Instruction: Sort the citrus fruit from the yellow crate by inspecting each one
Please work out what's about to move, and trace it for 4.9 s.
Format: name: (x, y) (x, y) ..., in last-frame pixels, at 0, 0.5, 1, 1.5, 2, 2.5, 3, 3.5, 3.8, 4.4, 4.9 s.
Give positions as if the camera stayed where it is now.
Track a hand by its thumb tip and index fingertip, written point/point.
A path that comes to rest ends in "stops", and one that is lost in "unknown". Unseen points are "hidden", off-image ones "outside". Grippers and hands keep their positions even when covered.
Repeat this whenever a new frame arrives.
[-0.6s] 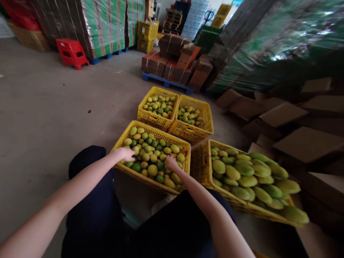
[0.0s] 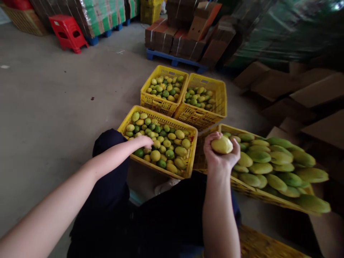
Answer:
smooth yellow lemon: (221, 145) (211, 139) (203, 135) (182, 132) (178, 133) (186, 133) (177, 136) (179, 134) (181, 132) (176, 135) (178, 135)
blemished yellow-green lemon: hidden hidden (148, 149) (152, 120) (163, 115) (164, 127) (161, 126) (161, 123) (159, 121) (160, 119) (160, 124)
right hand: (234, 139)/(224, 133) (221, 132)/(217, 131) (209, 127)/(208, 126) (189, 124)/(183, 123) (185, 121)/(178, 122) (194, 123)/(188, 125) (186, 123)/(182, 130) (187, 127)/(181, 128) (187, 124)/(183, 125) (180, 129)/(175, 127) (181, 130)/(177, 129)

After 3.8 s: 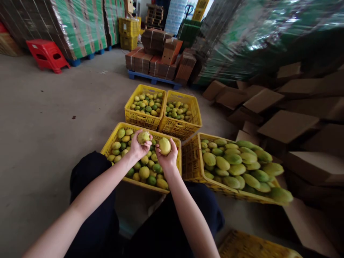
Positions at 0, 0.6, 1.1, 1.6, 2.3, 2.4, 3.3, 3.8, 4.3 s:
left hand: (142, 131)/(148, 133) (142, 128)/(147, 129) (143, 132)/(149, 134) (151, 138)/(148, 133) (151, 146)/(150, 138) (150, 146)/(149, 133) (150, 146)/(152, 132) (150, 144)/(150, 130) (150, 143)/(155, 131)
right hand: (169, 138)/(166, 140) (164, 144)/(159, 142) (164, 144)/(161, 143) (165, 145)/(162, 143) (162, 144)/(159, 145) (161, 143)/(159, 145) (155, 145)/(163, 135) (159, 144)/(174, 137) (155, 147)/(167, 138)

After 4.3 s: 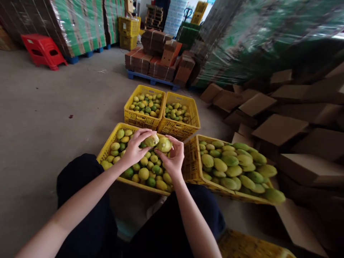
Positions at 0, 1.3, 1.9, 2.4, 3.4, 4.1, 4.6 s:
smooth yellow lemon: (164, 145) (165, 152) (161, 152) (159, 150) (161, 153) (157, 152) (161, 154)
blemished yellow-green lemon: (150, 140) (148, 137) (141, 141) (137, 138) (137, 143) (138, 144) (142, 147)
left hand: (152, 145)/(157, 133) (142, 136)/(146, 132) (137, 135)/(142, 135) (135, 131)/(139, 133) (137, 135)/(139, 136) (138, 136)/(144, 135) (141, 137)/(148, 137)
right hand: (157, 150)/(169, 141) (168, 143)/(166, 144) (165, 144)/(163, 146) (161, 143)/(157, 146) (166, 144)/(158, 142) (158, 144)/(156, 140) (170, 140)/(161, 142)

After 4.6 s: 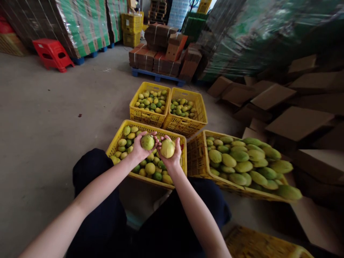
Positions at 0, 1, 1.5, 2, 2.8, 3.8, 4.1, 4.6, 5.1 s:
smooth yellow lemon: (167, 148) (180, 143) (155, 161) (191, 103) hidden hidden hidden hidden hidden
large light green lemon: hidden hidden hidden hidden (127, 130) (167, 132) (195, 141) (199, 139) (181, 138)
right hand: (176, 135)/(167, 137) (185, 137)/(182, 136) (152, 153)/(154, 155) (195, 118)/(192, 117) (179, 135)/(181, 132) (178, 130)/(169, 132) (201, 132)/(196, 132) (207, 134)/(201, 132) (186, 133)/(184, 132)

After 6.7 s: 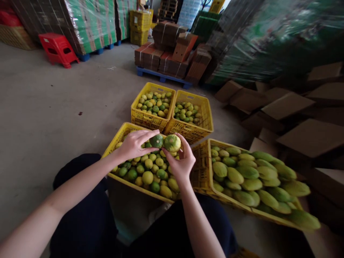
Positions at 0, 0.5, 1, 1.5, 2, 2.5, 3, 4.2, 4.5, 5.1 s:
large light green lemon: (173, 143) (172, 143) (172, 143) (169, 143) (169, 143) (168, 143) (164, 153) (166, 144) (166, 149) (164, 153)
small dark green lemon: (157, 140) (157, 141) (156, 140) (155, 138) (155, 137) (154, 138) (150, 148) (153, 139) (152, 142) (152, 143)
left hand: (157, 149)/(163, 131) (155, 146)/(163, 135) (156, 148)/(160, 126) (157, 145)/(158, 131) (158, 144)/(157, 132) (157, 144)/(157, 131) (156, 137)/(150, 154) (154, 145)/(158, 132) (158, 144)/(157, 137) (154, 132)/(153, 146)
right hand: (164, 149)/(175, 135) (164, 149)/(176, 135) (164, 148)/(175, 135) (161, 148)/(170, 135) (161, 148)/(170, 135) (160, 148)/(170, 136) (166, 139)/(160, 154) (160, 150)/(169, 137) (165, 148)/(169, 137) (167, 140)/(160, 147)

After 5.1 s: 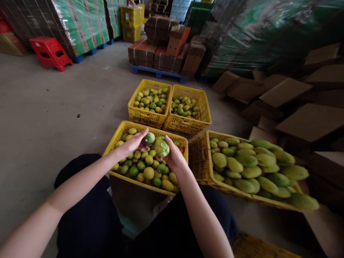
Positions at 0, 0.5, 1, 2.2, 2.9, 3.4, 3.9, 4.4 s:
large light green lemon: (161, 147) (167, 139) (175, 139) (168, 138) (165, 143) (173, 147) (172, 148) (166, 142)
small dark green lemon: (149, 138) (153, 135) (150, 131) (151, 128) (140, 134) (136, 135) (133, 136) (140, 132)
left hand: (150, 128)/(151, 141) (156, 144)/(153, 129) (154, 140)/(147, 128) (150, 134)/(150, 124) (140, 123)/(145, 130) (137, 124)/(137, 128) (133, 127)/(135, 129) (138, 127)/(145, 127)
right hand: (163, 134)/(157, 142) (161, 144)/(174, 130) (185, 138)/(178, 134) (168, 140)/(167, 134) (171, 134)/(162, 136) (178, 138)/(174, 139) (175, 138)/(171, 138) (167, 137)/(163, 137)

